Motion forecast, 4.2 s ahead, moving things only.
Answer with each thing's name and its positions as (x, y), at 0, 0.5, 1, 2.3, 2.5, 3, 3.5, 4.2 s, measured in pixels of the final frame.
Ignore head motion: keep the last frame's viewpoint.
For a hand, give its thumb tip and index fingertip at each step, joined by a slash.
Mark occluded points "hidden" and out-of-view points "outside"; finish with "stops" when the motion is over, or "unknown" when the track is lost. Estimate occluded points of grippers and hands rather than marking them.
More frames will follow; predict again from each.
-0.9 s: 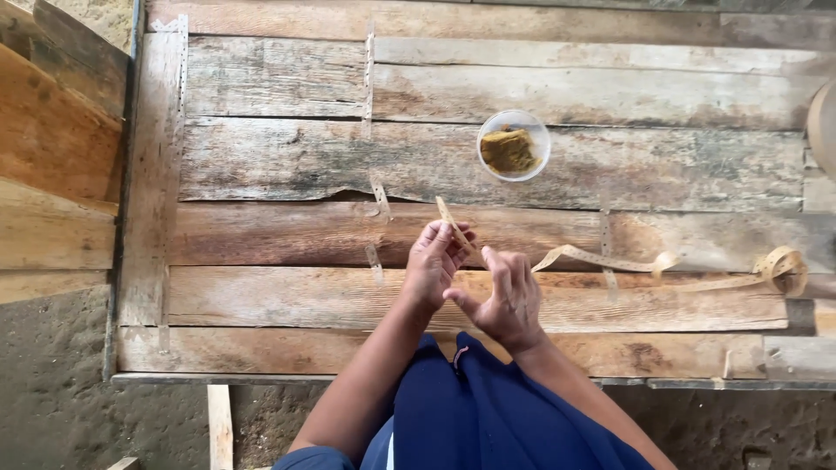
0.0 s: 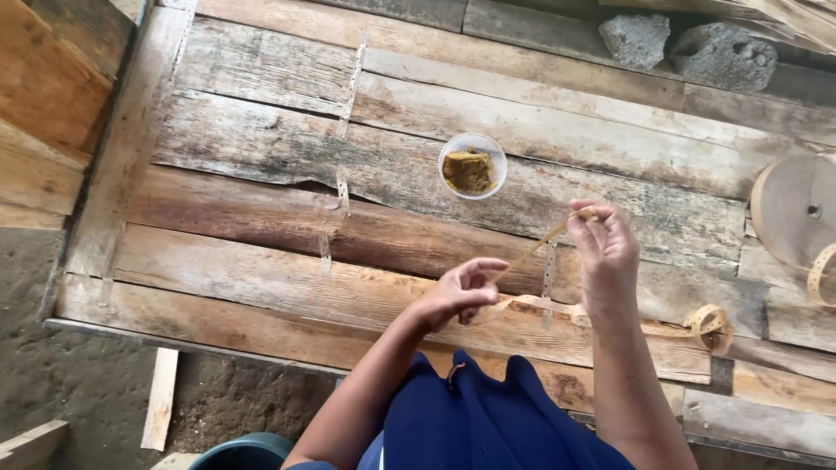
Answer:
long perforated tan paper tape strip: (536, 304) (456, 291) (460, 256) (485, 296) (461, 347) (350, 438) (334, 454) (347, 440)
left hand: (493, 289)/(503, 266) (449, 222)/(455, 237) (458, 183)/(463, 203) (465, 242)/(485, 236) (439, 233)/(457, 229) (355, 327)/(370, 320) (337, 335)/(340, 312) (339, 314)/(351, 290)
right hand: (567, 220)/(574, 216) (558, 148)/(569, 135) (480, 217)/(457, 172) (487, 205)/(492, 174) (465, 266)/(471, 255) (360, 344)/(369, 321) (352, 346)/(345, 347) (361, 341)/(354, 344)

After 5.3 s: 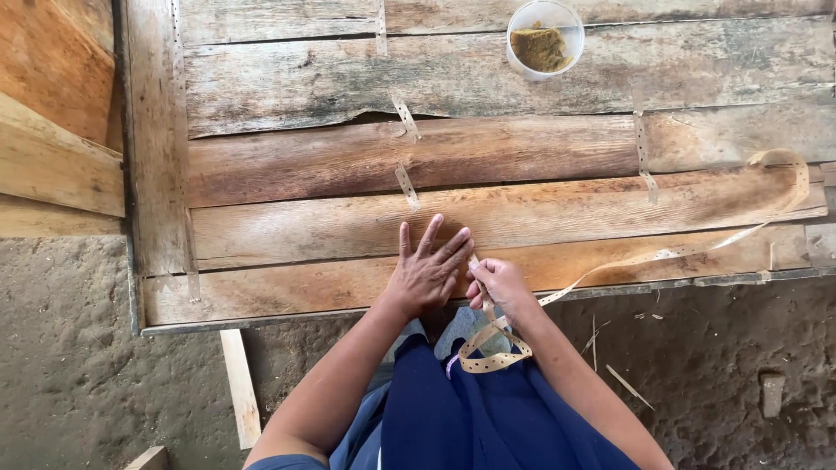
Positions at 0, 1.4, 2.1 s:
long perforated tan paper tape strip: (499, 358) (485, 334) (482, 329)
left hand: (453, 273)/(474, 242) (459, 293)/(478, 273) (457, 265)/(464, 238)
right hand: (472, 263)/(470, 275) (477, 249)/(494, 249) (473, 266)/(498, 252)

